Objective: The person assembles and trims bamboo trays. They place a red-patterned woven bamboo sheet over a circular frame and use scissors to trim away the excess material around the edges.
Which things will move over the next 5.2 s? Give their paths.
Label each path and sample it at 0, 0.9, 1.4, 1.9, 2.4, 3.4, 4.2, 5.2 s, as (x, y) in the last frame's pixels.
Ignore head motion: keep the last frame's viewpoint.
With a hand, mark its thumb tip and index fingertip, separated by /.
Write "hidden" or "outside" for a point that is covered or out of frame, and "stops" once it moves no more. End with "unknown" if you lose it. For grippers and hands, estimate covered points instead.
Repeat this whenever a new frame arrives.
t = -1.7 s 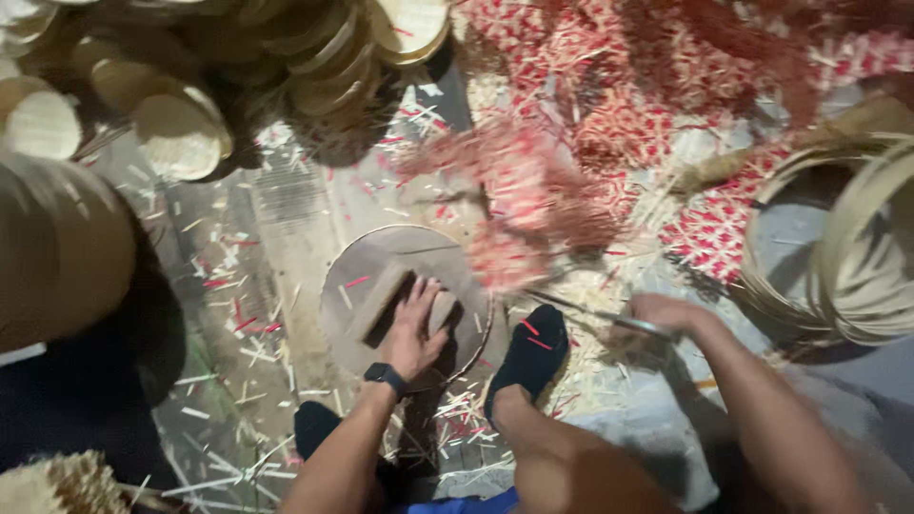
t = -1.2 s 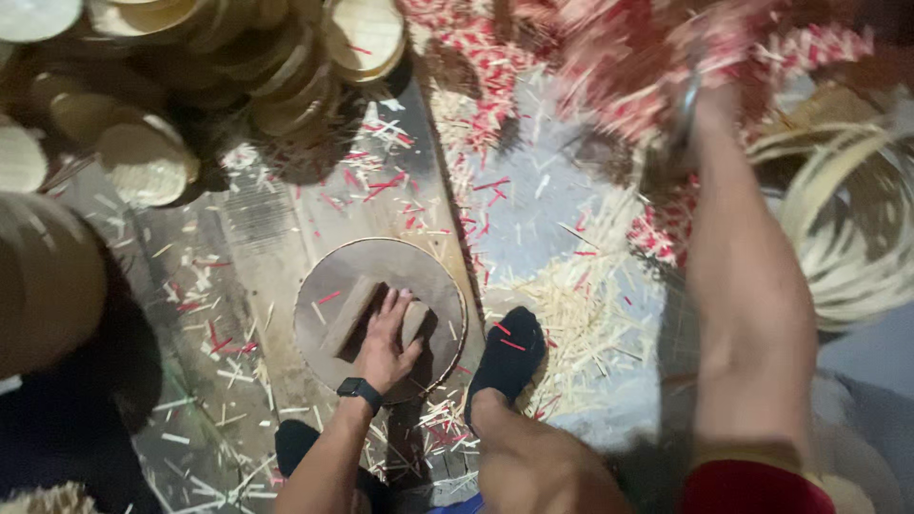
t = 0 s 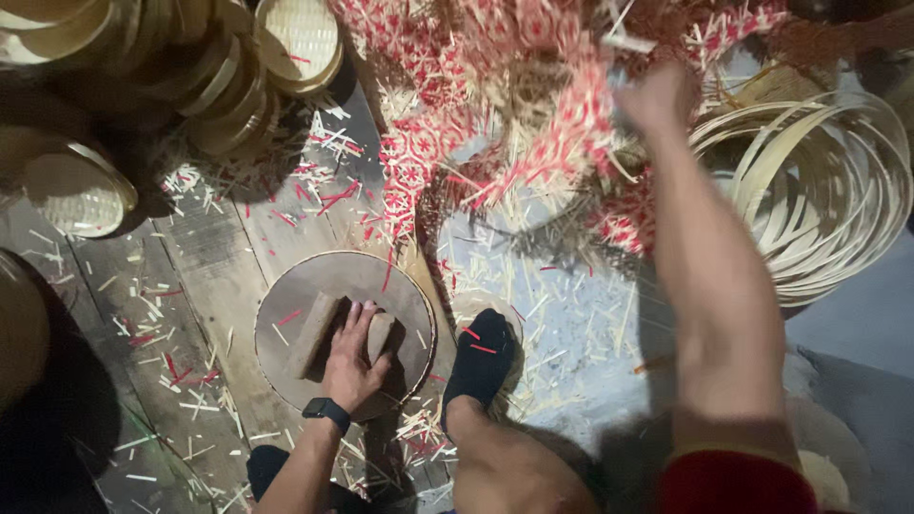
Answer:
metal scissors: (618, 97) (542, 163) (535, 289) (508, 285) stops
round wooden mold with two handles: (344, 334) (327, 350) (348, 352) (345, 330) (340, 339) (331, 326) (327, 291) (257, 311)
round red-patterned bamboo tray: hidden hidden hidden hidden hidden (338, 322) (333, 287) (242, 283)
red woven bamboo offcut: (536, 121) (515, 51) (547, 32) (547, 32) (547, 32) hidden hidden hidden
left hand: (386, 357)/(371, 305) (377, 367)/(361, 314) (334, 259)/(333, 247) (352, 258)/(350, 251) (332, 249)/(321, 239) (273, 362)/(274, 368) (362, 368)/(360, 367) (210, 376)/(145, 347)
right hand: (621, 98)/(635, 109) (523, 161)/(552, 162) (537, 302)/(552, 287) (412, 291)/(419, 288) (413, 300)/(431, 304) (407, 309)/(416, 315) (414, 286)/(420, 282) (301, 317)/(299, 290)

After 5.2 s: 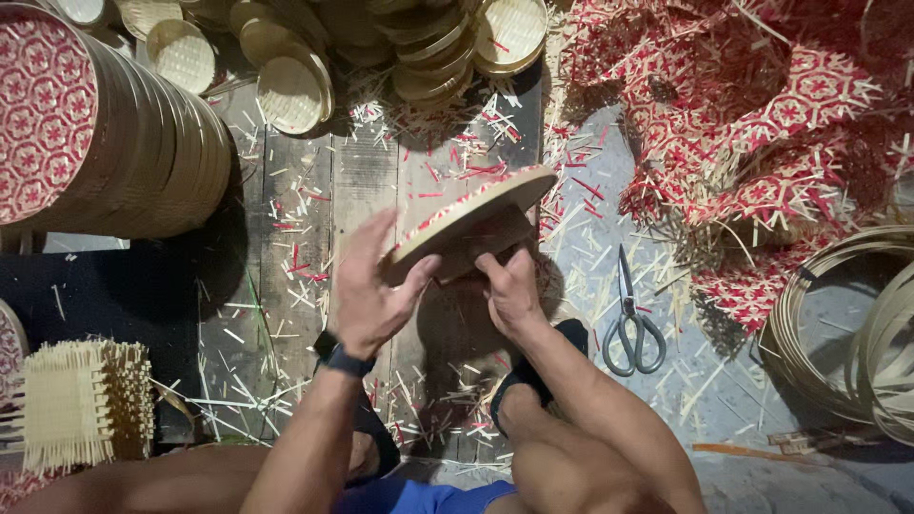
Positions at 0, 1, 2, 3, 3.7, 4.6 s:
round wooden mold with two handles: (471, 228) (522, 300) (400, 282) stops
round red-patterned bamboo tray: (464, 204) (400, 197) (471, 253) outside outside outside
left hand: (430, 258)/(401, 216) (272, 155)/(288, 186) (484, 269)/(479, 231) (80, 181)/(70, 163) (70, 181)/(71, 164) outside
right hand: (477, 254)/(479, 234) (540, 313)/(528, 293) (560, 316)/(563, 311) (571, 299)/(577, 295) (575, 288)/(583, 285) (502, 279)/(502, 284)

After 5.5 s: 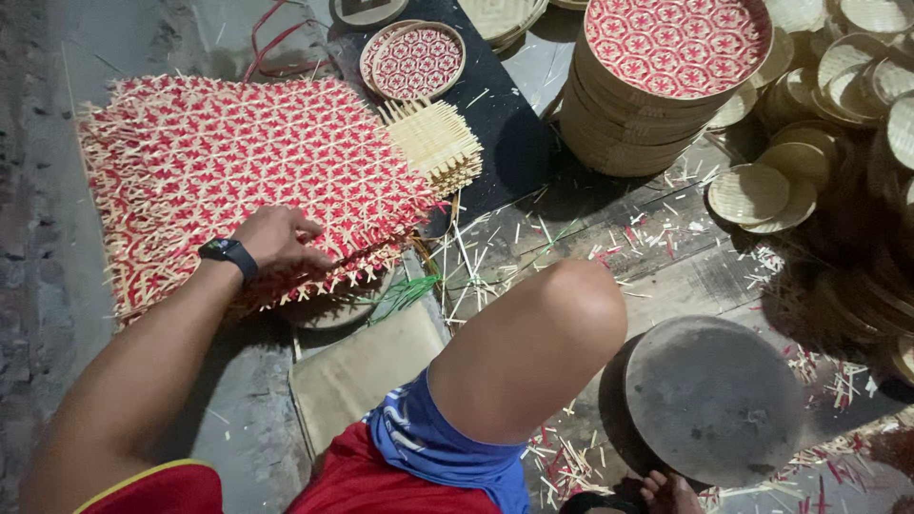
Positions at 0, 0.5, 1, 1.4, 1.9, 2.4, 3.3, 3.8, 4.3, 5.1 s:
square red-patterned woven sheet: (264, 171) (264, 172) (257, 159) (390, 123) (375, 27) (805, 391) (714, 378) (657, 398) (658, 391) (675, 391)
square red-patterned woven sheet: hidden hidden (349, 224) (411, 242) (699, 252) stops
left hand: (328, 265)/(312, 231) (335, 246)/(331, 223) (304, 192)/(313, 187) (446, 66)/(443, 69) (614, 25)/(600, 34) (782, 207)/(755, 219) (666, 296)/(671, 280) (607, 290)/(632, 285) (620, 323)/(617, 311) (611, 443)/(675, 446)
right hand: (680, 439)/(661, 437) (680, 438)/(661, 429) (700, 452)/(679, 440) (737, 509)/(716, 508) outside outside/(826, 505) (776, 505)/(791, 508) outside (713, 487)/(716, 482) outside

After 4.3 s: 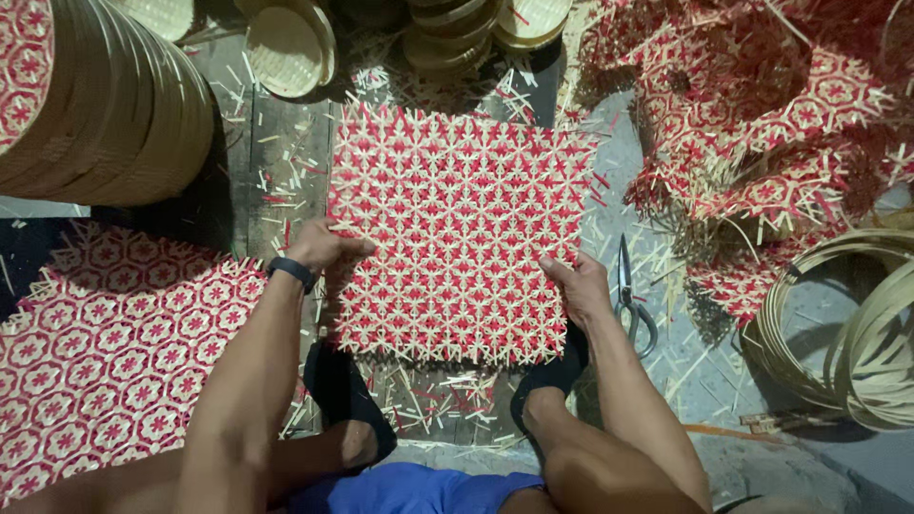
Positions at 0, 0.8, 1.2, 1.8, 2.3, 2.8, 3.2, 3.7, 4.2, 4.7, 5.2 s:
square red-patterned woven sheet: (457, 237) (449, 236) (448, 234) (469, 214) stops
thin bamboo hoop: hidden hidden outside (695, 343) (544, 278) (490, 191) (488, 268) (492, 244) (471, 253) (443, 150) (458, 195)
left hand: (369, 247)/(361, 235) (465, 335)/(493, 281) (456, 341)/(492, 283) (599, 218)/(605, 196) (385, 170)/(395, 223) (310, 170)/(333, 231) (352, 143)/(369, 184) (356, 140)/(353, 186) (335, 143)/(365, 187) (263, 141)/(286, 182) (328, 181)/(335, 167)
right hand: (544, 262)/(546, 249) (602, 276)/(615, 265) (895, 389)/(913, 388) outside (740, 155)/(689, 202) (767, 161)/(664, 178) (683, 195)/(652, 245) (695, 215)/(638, 260) (694, 212)/(644, 253) (639, 230)/(602, 280) (575, 219)/(584, 193)

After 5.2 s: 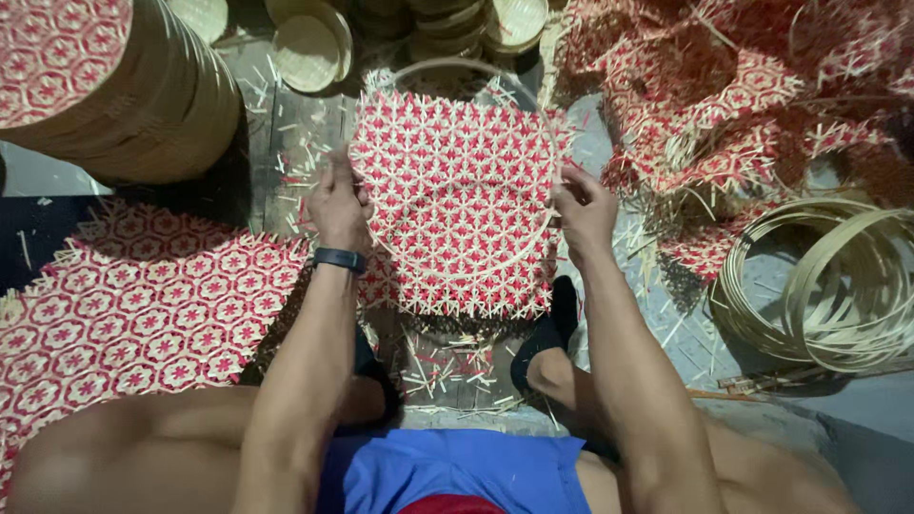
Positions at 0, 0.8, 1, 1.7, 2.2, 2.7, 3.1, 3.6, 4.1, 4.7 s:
thin bamboo hoop: (454, 171) (451, 206) (453, 207) (454, 213) (453, 221) (464, 224) (455, 214) (461, 224) stops
left hand: (344, 156)/(347, 150) (369, 206)/(365, 193) (372, 204)/(365, 190) (375, 215)/(370, 206) (367, 216)/(368, 208) (461, 138)/(459, 133) (455, 141)/(453, 137) (461, 144)/(465, 140) (467, 141)/(466, 131) (470, 143)/(450, 161)
right hand: (551, 189)/(557, 170) (527, 214)/(536, 207) (530, 213)/(538, 206) (531, 218)/(539, 215) (531, 216)/(538, 212) (418, 295)/(425, 242) (432, 287)/(427, 241) (423, 302)/(429, 256) (443, 235)/(446, 223) (493, 152)/(490, 150)

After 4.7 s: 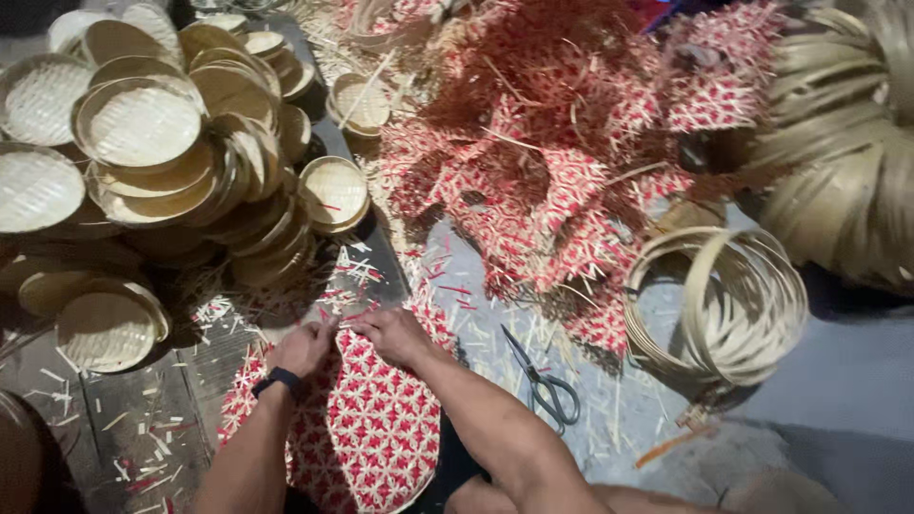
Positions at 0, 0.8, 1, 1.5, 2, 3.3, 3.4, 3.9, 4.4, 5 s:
metal scissors: (538, 380) (538, 380) (538, 380) (538, 380) (538, 380) (538, 380) (538, 380) (538, 380) (512, 392) (500, 421)
round wooden mold with two handles: hidden hidden hidden hidden hidden hidden hidden (353, 416) (353, 423) (350, 439)
square red-patterned woven sheet: (357, 407) (361, 410) (357, 423) (340, 444) (345, 436) (334, 439) (332, 442) (346, 411) (346, 414) (352, 422)
thin bamboo hoop: (366, 420) (368, 418) (366, 427) (350, 444) (353, 432) (335, 439) (333, 441) hidden hidden hidden
left hand: (334, 319)/(323, 337) (345, 317)/(327, 348) (344, 317)/(328, 346) (272, 347)/(266, 340) (252, 397)/(265, 404) (225, 457)/(244, 463) (217, 460)/(247, 461) (171, 460)/(224, 448) (364, 399)/(289, 432) (399, 434)/(333, 409)
right hand: (361, 330)/(357, 326) (402, 334)/(417, 332) (404, 328)/(410, 342) (293, 351)/(299, 344) (248, 392)/(297, 376) (415, 413)/(430, 392) (398, 410)/(419, 395) (464, 357)/(437, 359) (526, 430)/(538, 405) (503, 438)/(515, 417)

